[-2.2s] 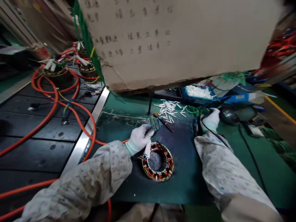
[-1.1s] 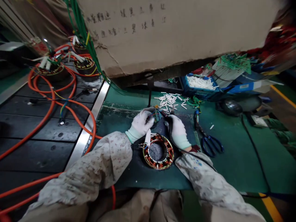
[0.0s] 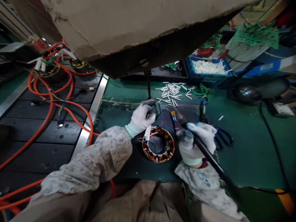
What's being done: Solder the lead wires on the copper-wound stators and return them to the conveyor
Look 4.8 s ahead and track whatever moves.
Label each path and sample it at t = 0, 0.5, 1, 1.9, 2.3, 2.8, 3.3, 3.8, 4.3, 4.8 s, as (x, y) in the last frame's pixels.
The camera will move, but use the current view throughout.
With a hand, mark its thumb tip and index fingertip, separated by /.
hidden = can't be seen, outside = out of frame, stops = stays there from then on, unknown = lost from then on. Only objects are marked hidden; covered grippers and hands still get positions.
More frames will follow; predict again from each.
black corded soldering iron: (197, 139) (186, 147) (184, 132) (170, 118) (183, 136) (187, 137) (190, 147) (191, 148) (190, 146) (167, 119)
right hand: (183, 131)/(185, 126) (170, 138)/(169, 132) (174, 127)/(173, 122) (164, 118)/(163, 108) (172, 125)/(172, 121) (174, 128)/(174, 123) (178, 139)/(172, 131) (179, 138)/(175, 134) (179, 137)/(173, 132) (161, 116)/(161, 108)

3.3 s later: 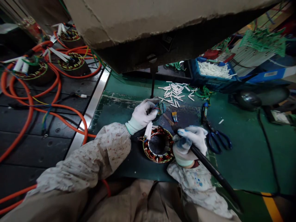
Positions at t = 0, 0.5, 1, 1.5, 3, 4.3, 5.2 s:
black corded soldering iron: (194, 150) (196, 151) (195, 149) (171, 120) (191, 147) (193, 143) (194, 143)
right hand: (182, 141)/(176, 132) (184, 139)/(178, 135) (183, 139)/(177, 134) (165, 116)/(165, 107) (179, 137)/(175, 132) (180, 133)/(174, 127) (164, 129)/(165, 120)

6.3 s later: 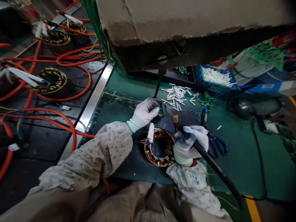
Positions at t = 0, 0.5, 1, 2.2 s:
black corded soldering iron: (198, 147) (196, 147) (208, 119) hidden
right hand: (187, 134)/(182, 129) (186, 135)/(179, 130) (200, 116)/(203, 111) unknown

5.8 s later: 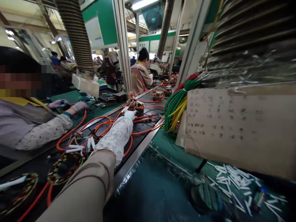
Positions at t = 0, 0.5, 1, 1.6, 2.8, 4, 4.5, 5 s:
copper-wound stator with orange cable: (136, 109) (156, 173) outside stops
left hand: (141, 113)/(140, 110) (161, 184)/(163, 172) outside/(191, 198) (208, 190)/(201, 192) (212, 207)/(215, 211) (204, 213)/(201, 212) (198, 201)/(195, 197) (204, 193)/(202, 189)

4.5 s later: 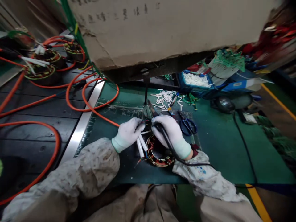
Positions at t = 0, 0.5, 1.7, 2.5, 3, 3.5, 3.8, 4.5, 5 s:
black corded soldering iron: (161, 129) (207, 95) (178, 123) (180, 131) (186, 148) (168, 126) (161, 122) (169, 126) (188, 144)
small brush with dark red handle: (173, 115) (173, 115) (172, 114) (166, 109) stops
left hand: (143, 122)/(142, 122) (147, 116)/(146, 115) (148, 114)/(149, 113) (149, 117)/(149, 117) (150, 117)/(151, 116) (150, 118)/(151, 117) (149, 119)/(152, 115) (149, 115)/(150, 115) (149, 116)/(150, 117)
right hand: (157, 125)/(156, 118) (194, 97)/(203, 94) (175, 122)/(179, 116) (171, 129)/(177, 120) (175, 139)/(169, 136) (161, 125)/(162, 120) (154, 121)/(154, 113) (163, 125)/(164, 118) (177, 136)/(170, 132)

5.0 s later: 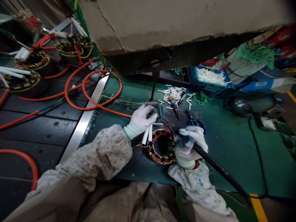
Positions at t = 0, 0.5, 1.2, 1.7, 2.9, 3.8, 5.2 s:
black corded soldering iron: (198, 149) (177, 130) (196, 144) (196, 147) (169, 123) (195, 147) (195, 144)
right hand: (186, 138)/(177, 133) (168, 126)/(168, 120) (182, 131)/(179, 127) (184, 137)/(177, 132) (165, 119)/(166, 111) (183, 137)/(175, 130) (184, 133)/(176, 128)

